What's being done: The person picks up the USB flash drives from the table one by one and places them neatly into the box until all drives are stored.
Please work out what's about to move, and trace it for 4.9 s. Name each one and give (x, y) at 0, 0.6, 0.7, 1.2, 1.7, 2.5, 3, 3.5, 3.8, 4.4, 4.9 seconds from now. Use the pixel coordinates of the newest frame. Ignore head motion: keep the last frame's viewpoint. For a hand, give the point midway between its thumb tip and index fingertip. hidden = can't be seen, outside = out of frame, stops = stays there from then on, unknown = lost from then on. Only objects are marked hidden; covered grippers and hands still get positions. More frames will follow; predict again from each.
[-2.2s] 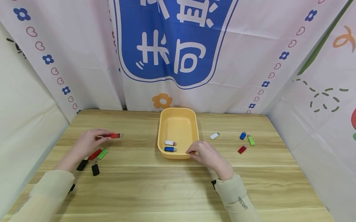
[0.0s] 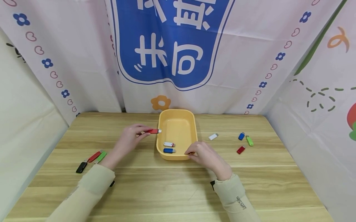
red USB flash drive: (154, 131) (161, 132) (163, 132) (167, 132) (171, 133) (171, 135) (170, 136) stops
left hand: (146, 132) (154, 132) (155, 132) (160, 132) (164, 133) (163, 135) stops

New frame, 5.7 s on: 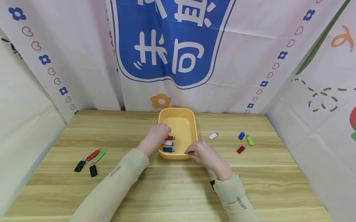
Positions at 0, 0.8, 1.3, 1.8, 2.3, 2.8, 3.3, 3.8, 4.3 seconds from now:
left hand: (162, 134) (168, 133) (147, 135) (117, 143) (86, 151) (72, 160) (72, 166) (73, 165) (75, 163)

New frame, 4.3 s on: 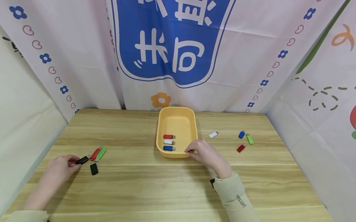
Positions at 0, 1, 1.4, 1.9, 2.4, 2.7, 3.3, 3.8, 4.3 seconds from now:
black USB flash drive: (83, 160) (97, 144) (111, 139) (130, 136) (144, 135) (151, 133) (159, 132) (164, 129) (168, 127)
left hand: (76, 162) (90, 146) (104, 141) (123, 137) (136, 135) (143, 134) (152, 132) (156, 129) (160, 127)

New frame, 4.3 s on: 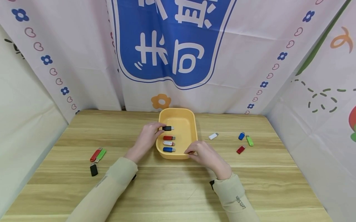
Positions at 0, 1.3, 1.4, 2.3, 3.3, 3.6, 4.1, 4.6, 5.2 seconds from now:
left hand: (160, 128) (161, 129) (160, 129) (161, 130) (162, 131) (161, 130) (163, 130) (167, 129) (136, 135)

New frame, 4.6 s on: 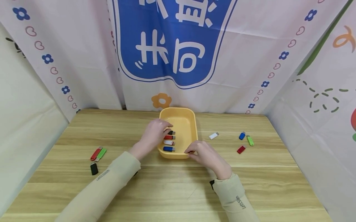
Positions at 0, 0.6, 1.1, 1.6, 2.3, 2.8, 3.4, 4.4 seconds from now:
black USB flash drive: (94, 168) (94, 168) (94, 168) (94, 168) (94, 168) (93, 167) (91, 165) (100, 157)
left hand: (167, 128) (136, 134) (109, 142) (88, 159) (86, 176) (86, 177) (83, 172) (92, 161)

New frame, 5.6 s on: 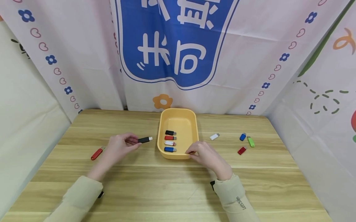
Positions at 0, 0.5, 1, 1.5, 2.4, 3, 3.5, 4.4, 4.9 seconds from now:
black USB flash drive: (145, 140) (152, 135) (161, 131) (168, 125) (172, 124) (171, 125) stops
left hand: (135, 143) (143, 138) (153, 133) (160, 126) (165, 123) stops

